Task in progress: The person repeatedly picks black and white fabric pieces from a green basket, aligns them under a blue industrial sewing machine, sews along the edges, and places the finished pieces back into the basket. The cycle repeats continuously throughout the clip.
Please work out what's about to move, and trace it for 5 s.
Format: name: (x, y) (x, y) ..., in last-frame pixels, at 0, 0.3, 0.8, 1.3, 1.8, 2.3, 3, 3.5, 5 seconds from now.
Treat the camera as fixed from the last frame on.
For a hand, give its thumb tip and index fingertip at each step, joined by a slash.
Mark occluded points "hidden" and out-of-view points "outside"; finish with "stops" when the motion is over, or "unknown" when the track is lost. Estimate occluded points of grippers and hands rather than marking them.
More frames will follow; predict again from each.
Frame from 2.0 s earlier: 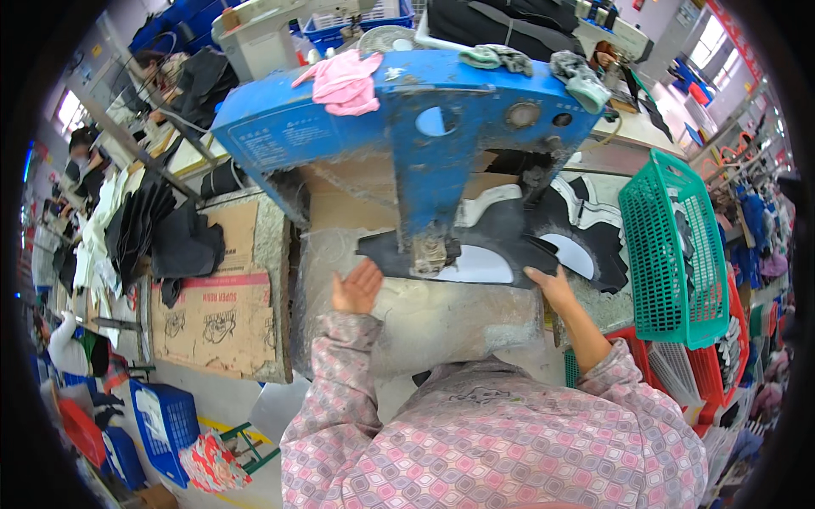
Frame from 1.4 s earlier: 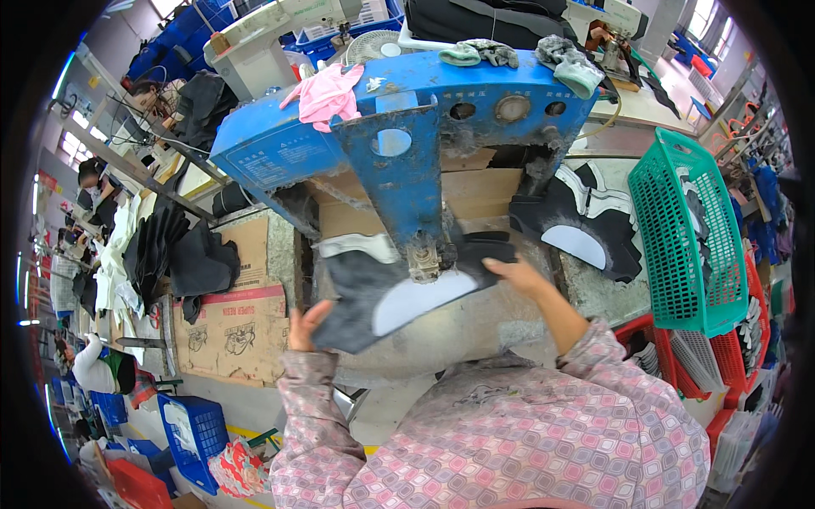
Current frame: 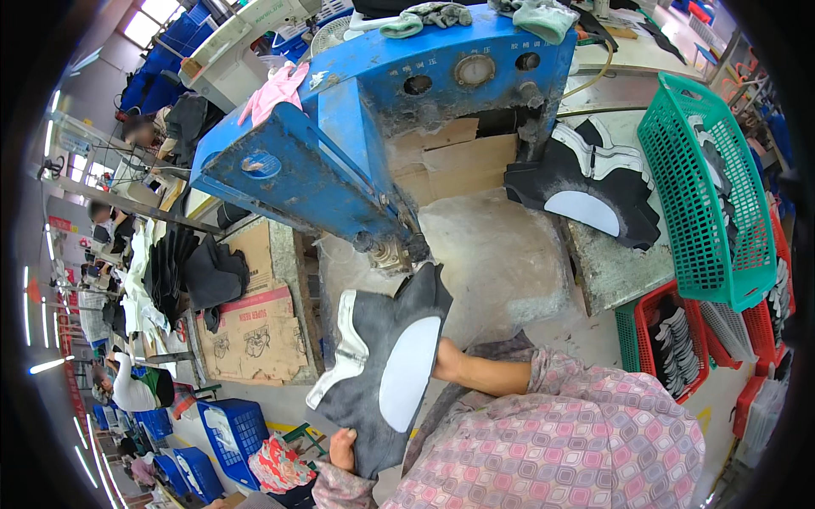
black and white fabric shoe upper: (382, 363) (378, 350) (371, 362) (376, 339) (391, 333) (578, 277) (715, 159) (716, 159) hidden
black and white fabric shoe upper: (586, 191) (586, 191) (586, 191) (586, 191) (586, 191) (586, 191) (586, 191) (586, 191) (457, 333)
left hand: (355, 416)/(365, 414) (351, 411)/(361, 414) (349, 427)/(361, 427) (357, 410)/(366, 407) (367, 400)/(374, 399) (501, 317)/(503, 323) (696, 136)/(687, 143) (653, 59)/(657, 79) (422, 366)/(430, 354)
right hand: (419, 321)/(407, 322) (409, 316)/(399, 316) (402, 340)/(391, 336) (422, 318)/(407, 318) (441, 312)/(426, 312) (653, 305)/(623, 288) (737, 185)/(722, 180) (746, 170)/(741, 170) (541, 346)/(543, 334)

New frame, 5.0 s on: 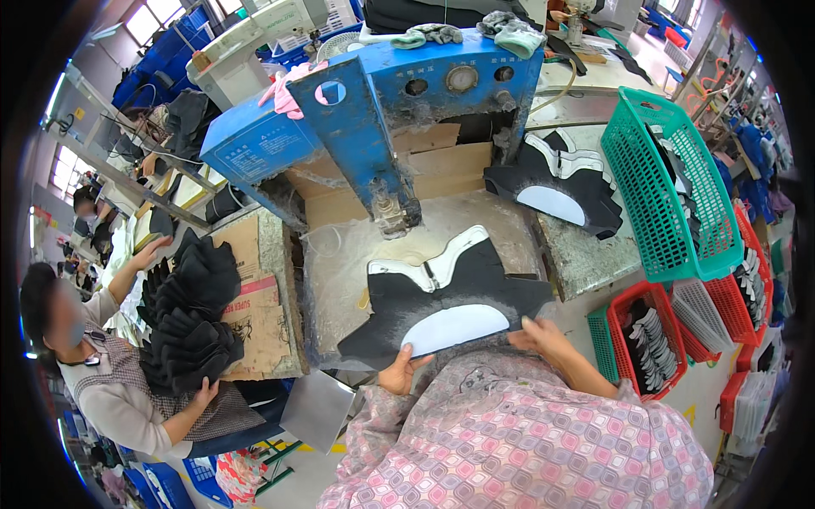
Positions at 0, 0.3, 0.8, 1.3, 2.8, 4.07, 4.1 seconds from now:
black and white fabric shoe upper: (443, 305) (442, 297) (478, 283) (455, 284) (386, 318) (388, 304) (390, 294)
left hand: (409, 345)/(415, 334) (393, 342)/(406, 338) (432, 335)/(446, 341) (420, 340)/(436, 344) (330, 374)/(318, 356) (335, 350)/(336, 339) (337, 347)/(341, 341)
right hand: (521, 321)/(522, 314) (512, 290)/(515, 278) (540, 280)/(543, 272) (525, 279)/(526, 278) (465, 316)/(462, 313) (460, 304)/(460, 296) (463, 297)/(464, 289)

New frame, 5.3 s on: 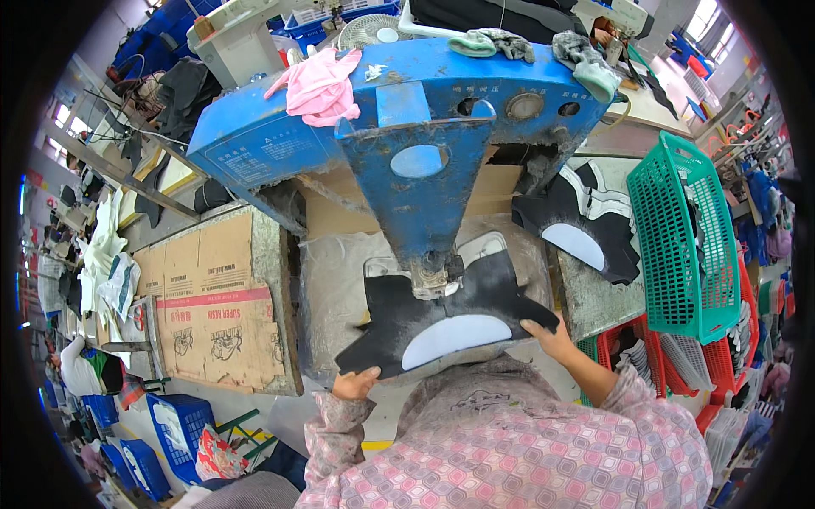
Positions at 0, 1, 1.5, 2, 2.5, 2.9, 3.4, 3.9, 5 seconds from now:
black and white fabric shoe upper: (448, 313) (495, 306) (481, 278) (480, 283) (382, 310) (438, 293) (526, 316) (502, 303) (485, 295)
left hand: (373, 361)/(370, 352) (426, 371)/(425, 344) (408, 348)/(400, 342) (408, 355)/(406, 350) (330, 373)/(325, 369) (364, 325)/(375, 307) (444, 324)/(471, 310) (433, 312)/(457, 295) (384, 311)/(405, 305)
right hand: (521, 313)/(519, 303) (560, 314)/(559, 306) (543, 286)/(552, 278) (543, 287)/(554, 277) (466, 312)/(476, 297) (518, 312)/(515, 304) (579, 379)/(573, 377) (560, 362)/(552, 367) (561, 317)/(550, 322)

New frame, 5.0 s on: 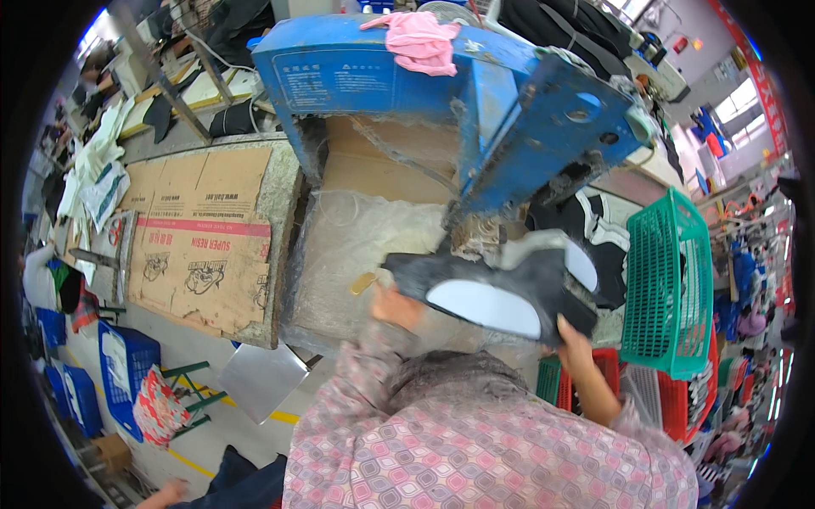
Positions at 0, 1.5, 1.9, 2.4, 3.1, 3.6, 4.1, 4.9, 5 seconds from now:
black and white fabric shoe upper: (494, 282) (400, 302) (390, 313) (367, 305) (352, 344) (370, 303) (427, 311) (691, 275) (686, 272)
left hand: (389, 277)/(413, 275) (338, 356)/(346, 346) (329, 395)/(337, 377) (329, 399)/(335, 368) (308, 431)/(314, 402) (342, 368)/(348, 339) (370, 381)/(383, 358) (687, 259)/(684, 263) (688, 258)/(680, 265)
right hand: (559, 318)/(546, 323) (456, 279)/(441, 276) (429, 300)/(418, 297) (406, 291)/(395, 288) (400, 334)/(386, 324) (426, 300)/(408, 292) (490, 320)/(471, 316) (703, 306)/(690, 295) (694, 301)/(679, 292)

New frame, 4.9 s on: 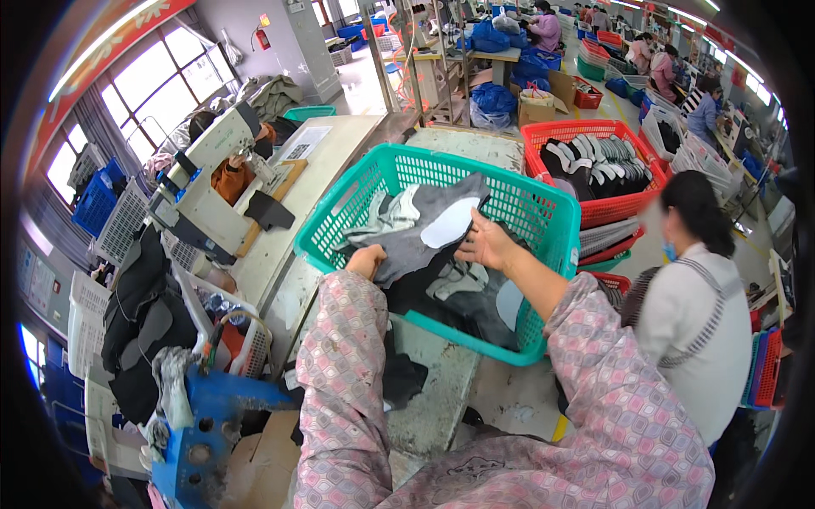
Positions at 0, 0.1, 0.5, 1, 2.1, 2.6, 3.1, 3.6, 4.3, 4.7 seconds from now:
black and white fabric shoe upper: (392, 377) (392, 377) (392, 377) (354, 388) outside outside (388, 494) (385, 496) outside outside
left hand: (384, 253)/(392, 254) (386, 245)/(400, 250) (297, 338)/(330, 334) (334, 430)/(329, 434) outside outside outside outside outside outside
right hand: (474, 209)/(456, 221) (467, 215)/(451, 230) (472, 256)/(463, 240) (375, 389)/(371, 364) outside outside/(399, 502) (405, 487)/(401, 475) (398, 488)/(394, 476) outside/(368, 505) outside

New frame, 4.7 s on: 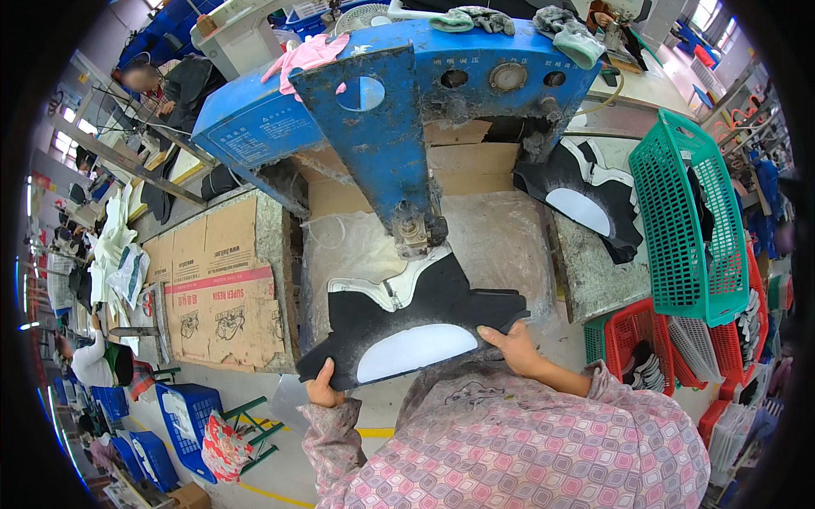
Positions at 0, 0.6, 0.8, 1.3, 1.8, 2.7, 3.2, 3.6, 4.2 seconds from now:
black and white fabric shoe upper: (407, 323) (380, 309) (378, 316) (395, 330) (406, 308) (453, 270) (479, 277) (490, 279) (481, 255)
left hand: (329, 361)/(328, 345) (311, 370)/(307, 354) (305, 356)/(308, 345) (325, 360)/(328, 343) (334, 336)/(337, 317) (378, 338)/(374, 315) (410, 336)/(404, 314) (419, 334)/(416, 314) (410, 324)/(404, 308)
right hand: (482, 329)/(479, 319) (459, 310)/(465, 314) (460, 311)/(463, 298) (470, 325)/(469, 309) (483, 297)/(487, 283) (531, 288)/(537, 275) (548, 281)/(549, 273) (556, 289)/(558, 277) (545, 258)/(553, 258)

